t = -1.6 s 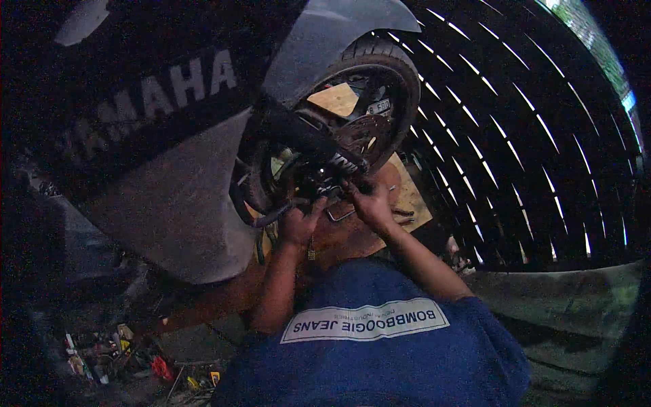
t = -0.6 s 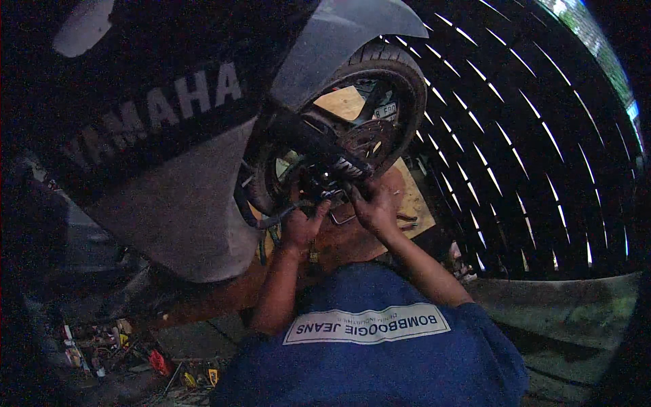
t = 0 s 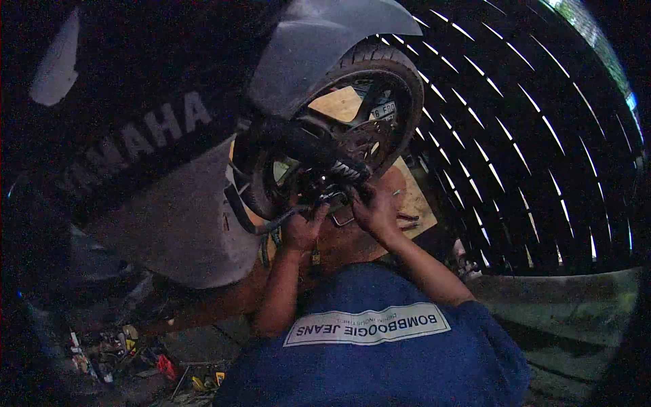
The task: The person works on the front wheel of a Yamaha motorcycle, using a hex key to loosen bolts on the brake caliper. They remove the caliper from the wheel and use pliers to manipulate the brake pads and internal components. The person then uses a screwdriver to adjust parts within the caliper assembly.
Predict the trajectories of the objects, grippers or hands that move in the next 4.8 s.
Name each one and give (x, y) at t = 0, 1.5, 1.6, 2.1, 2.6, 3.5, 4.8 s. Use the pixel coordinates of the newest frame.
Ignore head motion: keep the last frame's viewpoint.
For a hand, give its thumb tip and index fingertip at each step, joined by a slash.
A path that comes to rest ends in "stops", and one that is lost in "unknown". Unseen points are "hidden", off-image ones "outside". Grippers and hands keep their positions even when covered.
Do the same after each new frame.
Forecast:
left hand: (327, 208)/(304, 178) (325, 207)/(304, 180) (323, 207)/(301, 180) (325, 206)/(304, 179) (329, 205)/(306, 180) (331, 216)/(311, 201) (281, 343)/(278, 342)
right hand: (350, 195)/(354, 185) (348, 193)/(352, 189) (347, 195)/(352, 190) (348, 195)/(352, 186) (351, 195)/(355, 183) (365, 191)/(362, 176) (213, 289)/(209, 285)

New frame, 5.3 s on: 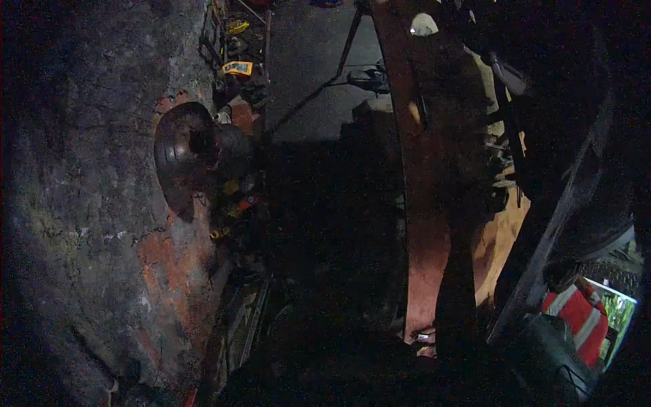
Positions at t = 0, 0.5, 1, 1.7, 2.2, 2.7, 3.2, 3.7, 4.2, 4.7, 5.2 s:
L-shaped silver wrench: (437, 382) (437, 382) (437, 382) (437, 382) (437, 382) (437, 382) (437, 382) (437, 382) (429, 364) (443, 386) outside
left hand: (319, 263)/(316, 252) (315, 269)/(311, 260) (312, 267)/(308, 259) (320, 266)/(316, 256) (407, 295)/(407, 282) (431, 354)/(435, 349) (420, 362)/(429, 352) (442, 363)/(450, 351) (434, 365)/(441, 352) (426, 357)/(430, 345) (428, 383)/(432, 378)
right hand: (440, 163)/(444, 156) (430, 114)/(434, 108) (430, 118)/(433, 113) (417, 206)/(420, 200) (432, 330)/(433, 325) (416, 365)/(421, 360) (412, 372)/(416, 367) (418, 366)/(426, 367) (414, 348)/(424, 342) (423, 367)/(429, 366) outside

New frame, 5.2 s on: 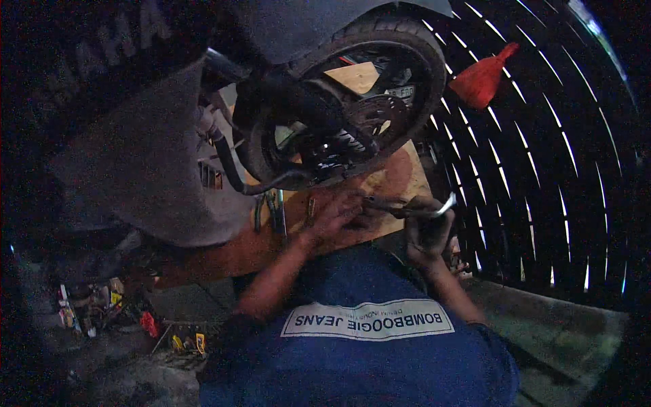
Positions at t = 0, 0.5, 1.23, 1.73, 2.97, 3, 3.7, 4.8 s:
L-shaped silver wrench: (419, 211) (393, 215) (370, 212) (366, 216) (362, 211) (361, 211) (363, 210) (368, 214)
left hand: (359, 213)/(362, 199) (350, 194)/(359, 185) (348, 167)/(360, 171) (367, 197)/(374, 202) (373, 216)/(387, 210) (372, 217)/(385, 211) (372, 215)/(382, 212) (376, 219)/(383, 213)
right hand: (410, 212)/(411, 201) (439, 228)/(433, 220) (425, 252)/(410, 245) (392, 263)/(401, 244) (391, 271)/(404, 248) (388, 273)/(402, 250) (389, 271)/(401, 240) (393, 268)/(414, 241)

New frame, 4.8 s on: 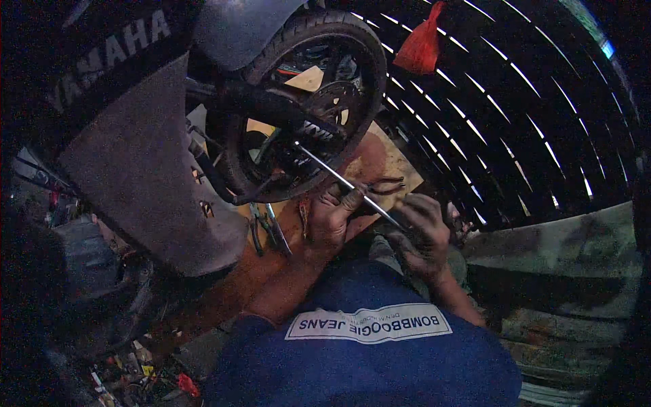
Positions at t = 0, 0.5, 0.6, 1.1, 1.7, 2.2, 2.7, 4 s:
L-shaped silver wrench: (353, 188) (350, 189) (350, 184) (345, 191) (340, 200) (342, 201) (339, 202) (336, 202)
left hand: (363, 193)/(367, 187) (358, 195)/(364, 182) (360, 195)/(364, 186) (347, 192)/(357, 192) (326, 191)/(332, 185) stops
right hand: (395, 235)/(405, 201) (392, 222)/(389, 215) (388, 224)/(387, 211) (383, 220)/(379, 221) (369, 229)/(365, 238) (361, 224)/(360, 231) (360, 219)/(358, 229) (355, 221)/(350, 237)

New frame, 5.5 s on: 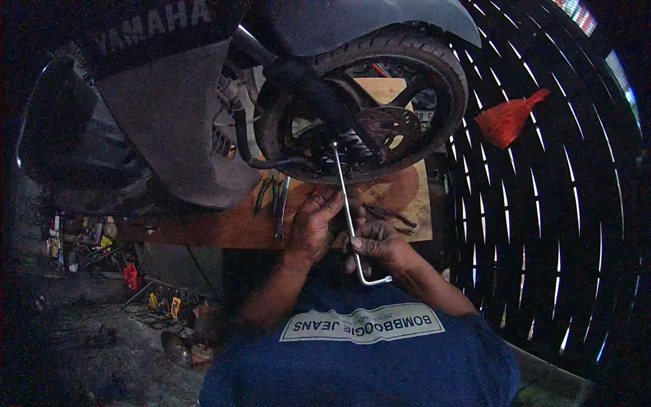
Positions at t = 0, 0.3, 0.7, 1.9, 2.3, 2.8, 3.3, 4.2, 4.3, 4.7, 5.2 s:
L-shaped silver wrench: (348, 214) (348, 217) (345, 218) (351, 217) (374, 218) (393, 216) (382, 194) (368, 206) stops
black brake caliper: (331, 157) (331, 157) (331, 157) (323, 151) (322, 152) (311, 168) (300, 180) stops
small metal bolt: hidden hidden hidden hidden hidden (349, 155) (339, 197) (335, 193) stops
left hand: (340, 195)/(353, 194) (343, 198)/(350, 194) (339, 197)/(352, 190) (336, 140)/(333, 134) (336, 142)/(337, 134) (343, 154)/(352, 151) (343, 200)/(333, 193) (334, 219)/(332, 210) (330, 225)/(327, 218) (319, 232)/(313, 228) (311, 237)/(307, 235)
right hand: (353, 241)/(351, 247) (345, 242)/(348, 243) (349, 246)/(347, 245) (348, 244)/(358, 239) (379, 243)/(385, 232) (405, 223)/(408, 219) (409, 201)/(413, 188) (356, 168)/(359, 164) (358, 171)/(359, 169) (352, 200)/(358, 190) (362, 223)/(362, 210)

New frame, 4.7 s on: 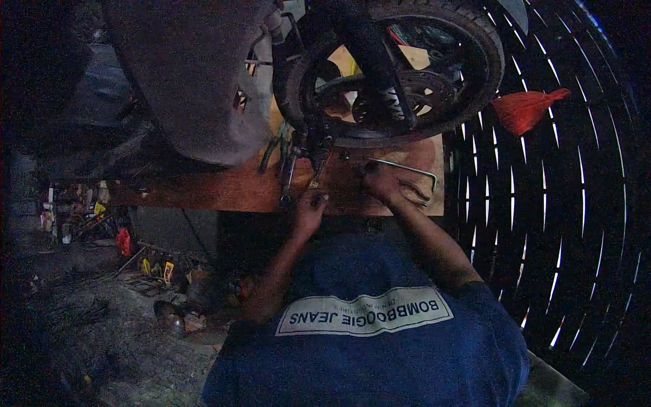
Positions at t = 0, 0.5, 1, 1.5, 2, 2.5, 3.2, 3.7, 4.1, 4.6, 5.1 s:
L-shaped silver wrench: (402, 167) (402, 167) (402, 167) (402, 167) (402, 167) (402, 167) (402, 167) (402, 167) (373, 175) (378, 175) (345, 202)
left hand: (325, 197)/(319, 192) (316, 202)/(312, 199) (326, 211)/(317, 208) (319, 213)/(313, 210) (309, 189)/(303, 183) (313, 174)/(304, 160) (289, 163)/(279, 157) (285, 171)/(276, 158) (288, 179)/(277, 162) (348, 186)/(344, 170) (333, 206)/(333, 195)
right hand: (361, 166)/(368, 156) (371, 191)/(372, 177) (387, 205)/(391, 195) (385, 203)/(388, 199) (388, 206)/(392, 192) (391, 216)/(395, 207) (395, 203)/(399, 192) (385, 209)/(386, 194) (408, 187)/(409, 174) (411, 177)/(412, 171) (385, 182)/(383, 182)

